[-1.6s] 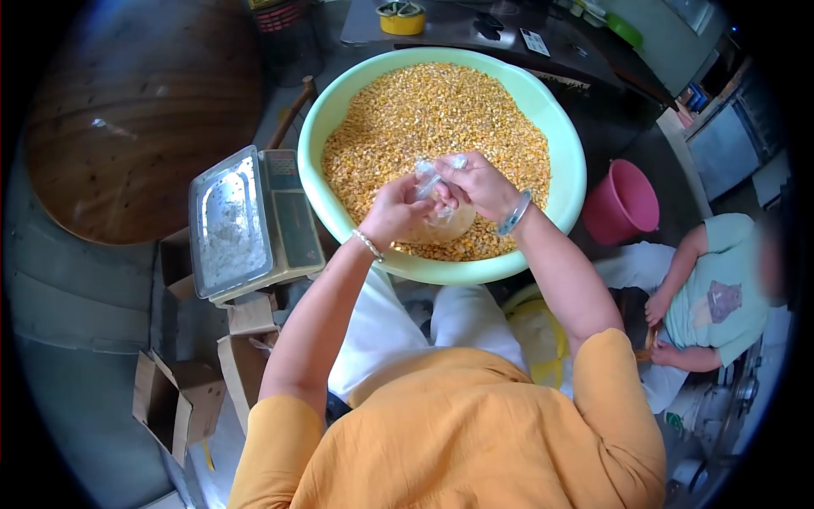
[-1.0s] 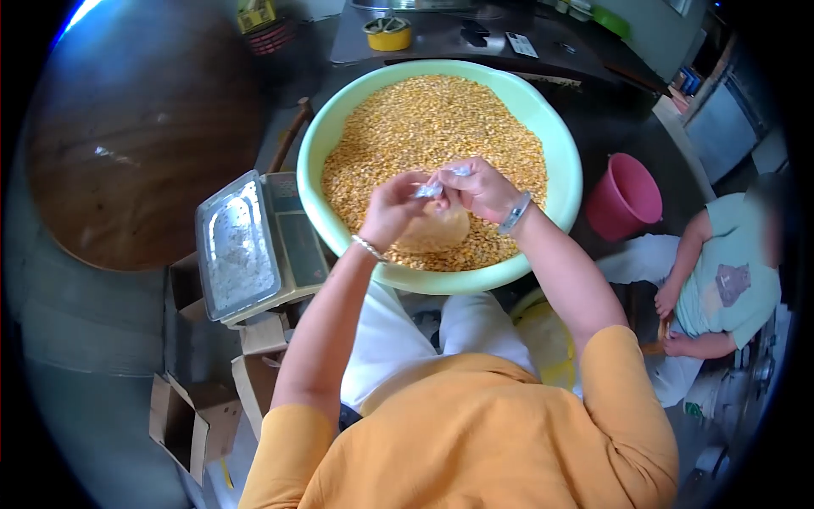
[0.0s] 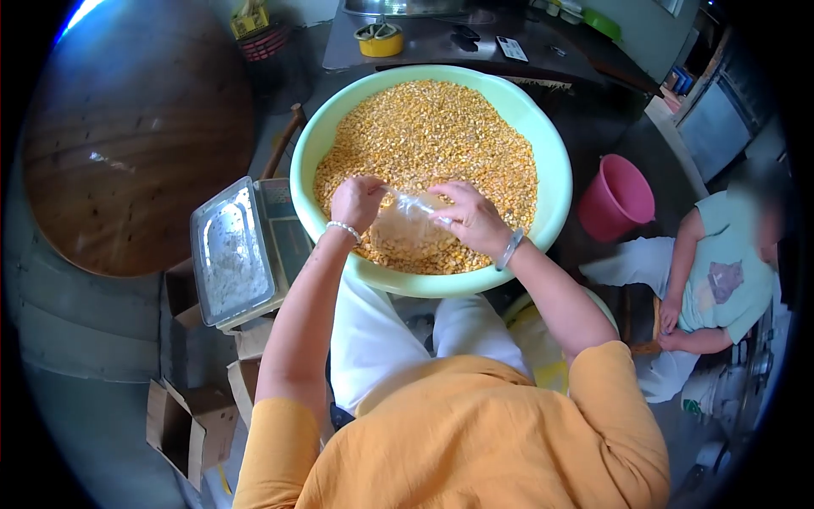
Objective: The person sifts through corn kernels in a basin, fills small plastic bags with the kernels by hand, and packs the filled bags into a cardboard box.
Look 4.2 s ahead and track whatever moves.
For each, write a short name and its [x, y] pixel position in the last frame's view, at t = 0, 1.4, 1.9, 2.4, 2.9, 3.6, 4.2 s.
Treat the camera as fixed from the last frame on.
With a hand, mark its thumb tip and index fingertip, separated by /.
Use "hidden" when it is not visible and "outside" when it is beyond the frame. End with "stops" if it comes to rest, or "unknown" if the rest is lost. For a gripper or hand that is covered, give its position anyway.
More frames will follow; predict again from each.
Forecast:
small clear plastic bag of corn kernels: [408, 225] [431, 217] [430, 203] [380, 197] [370, 236] [254, 356] [273, 416]
left hand: [381, 191]/[381, 186] [425, 197]/[421, 197] [432, 183]/[427, 183] [367, 152]/[364, 154] [356, 184]/[354, 184] [223, 329]/[222, 327] [251, 411]/[251, 412]
right hand: [437, 222]/[433, 217] [468, 170]/[460, 175] [476, 168]/[472, 179] [450, 192]/[453, 200] [445, 204]/[437, 204] [437, 221]/[434, 218] [445, 203]/[439, 203]

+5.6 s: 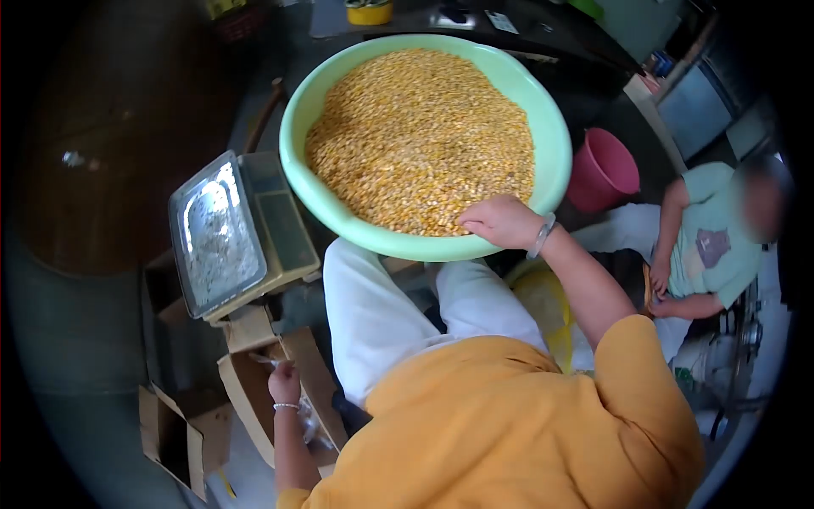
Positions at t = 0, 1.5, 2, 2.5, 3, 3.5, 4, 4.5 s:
clear plastic bag with handles: hidden hidden hidden [594, 325] [613, 286] [565, 227] [571, 245] [576, 243]
left hand: [294, 370]/[291, 362] [691, 416]/[689, 418] [600, 350]/[609, 326] [574, 333]/[579, 307] [581, 317]/[604, 273] [570, 235]/[573, 231] [560, 226]/[566, 242] [576, 259]/[575, 255]
right hand: [469, 227]/[463, 224] [540, 313]/[536, 306] [530, 318]/[528, 309] [604, 318]/[600, 315] [635, 289]/[629, 284] [593, 256]/[595, 213] [611, 242]/[604, 235] [582, 254]/[576, 239]

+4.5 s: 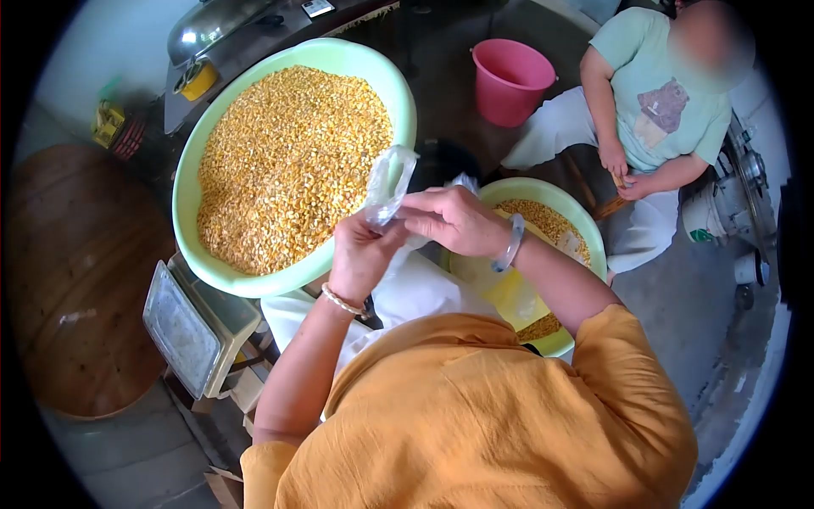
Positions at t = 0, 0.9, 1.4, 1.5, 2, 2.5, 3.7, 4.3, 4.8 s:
clear plastic bag with handles: [401, 210] [368, 210] [393, 214] [402, 221] [401, 257] [332, 243] [283, 217] [271, 230] hidden
left hand: [412, 225]/[411, 221] [346, 222]/[345, 203] [330, 208]/[356, 193] [341, 213]/[360, 206] [412, 238]/[406, 244] [270, 246]/[271, 241] [247, 215]/[251, 222] [243, 221]/[240, 231] [226, 213]/[219, 205]
right hand: [409, 220]/[399, 205] [388, 204]/[382, 194] [468, 192]/[465, 187] [465, 213]/[458, 201] [402, 231]/[397, 226] [392, 256]/[376, 224] [254, 197]/[229, 152] [237, 217]/[228, 211] [291, 224]/[286, 228]

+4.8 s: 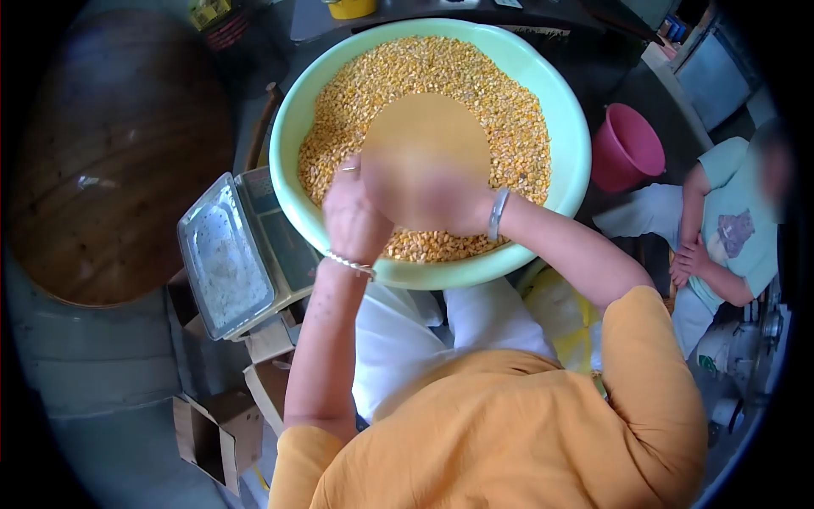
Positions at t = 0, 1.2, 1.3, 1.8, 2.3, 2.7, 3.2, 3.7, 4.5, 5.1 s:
clear plastic bag with handles: hidden [400, 182] [401, 183] [406, 183] [407, 183] [409, 183] [392, 210] [387, 203] [413, 183] [406, 184]
left hand: [390, 176]/[385, 161] [348, 192]/[343, 176] [350, 191]/[343, 181] [356, 188]/[341, 199] [354, 198]/[345, 182] [357, 190]/[345, 196] [356, 187]/[344, 198] [359, 199]/[346, 194] [362, 183]/[350, 195] [351, 192]/[342, 194]
right hand: [429, 211]/[421, 212] [416, 221]/[399, 215] [420, 222]/[401, 216] [484, 137]/[483, 124] [466, 171]/[477, 175] [469, 142]/[480, 151] [363, 172]/[372, 190] [401, 199]/[390, 195] [475, 161]/[486, 152] [482, 138]/[480, 151]

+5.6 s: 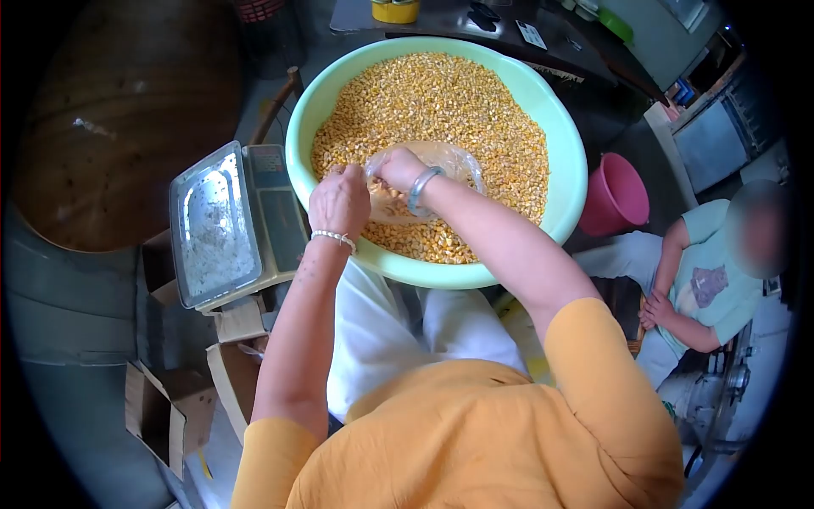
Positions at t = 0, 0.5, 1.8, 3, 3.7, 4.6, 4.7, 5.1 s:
left hand: [358, 181]/[355, 183] [352, 187]/[357, 175] [366, 177]/[359, 182] [361, 179]/[361, 171] [369, 191]/[360, 156] [371, 209]/[356, 198] [374, 197]/[358, 166] [363, 187]/[360, 184]
right hand: [370, 168]/[370, 179] [425, 241]/[411, 240] [474, 143]/[475, 158] [466, 212]/[450, 216] [483, 156]/[481, 146] [455, 177]/[456, 182] [459, 172]/[460, 180] [473, 137]/[475, 154]

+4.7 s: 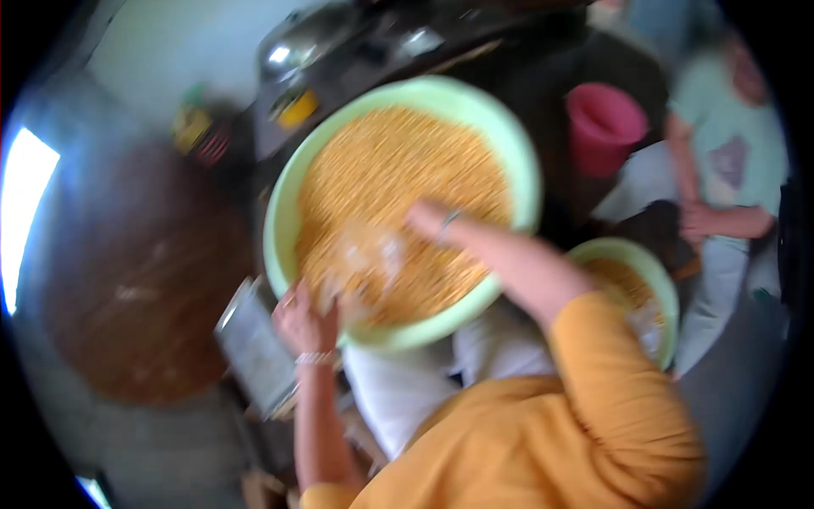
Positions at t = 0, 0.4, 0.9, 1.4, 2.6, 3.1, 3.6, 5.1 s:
clear plastic bag with handles: [362, 267] [361, 267] [352, 268] [377, 268] [363, 263] [363, 264] [353, 269] [377, 258]
left hand: [333, 296]/[307, 282] [326, 290]/[326, 287] [309, 291]/[310, 289] [340, 289]/[333, 293] [331, 280]/[330, 280] [329, 282]/[328, 281] [319, 282]/[319, 279] [332, 279]/[334, 276]
right hand: [411, 224]/[416, 230] [402, 190]/[414, 201] [326, 284]/[332, 295] [389, 252]/[376, 234] [421, 198]/[416, 192] [401, 227]/[410, 224] [320, 213]/[331, 225] [418, 231]/[424, 230]

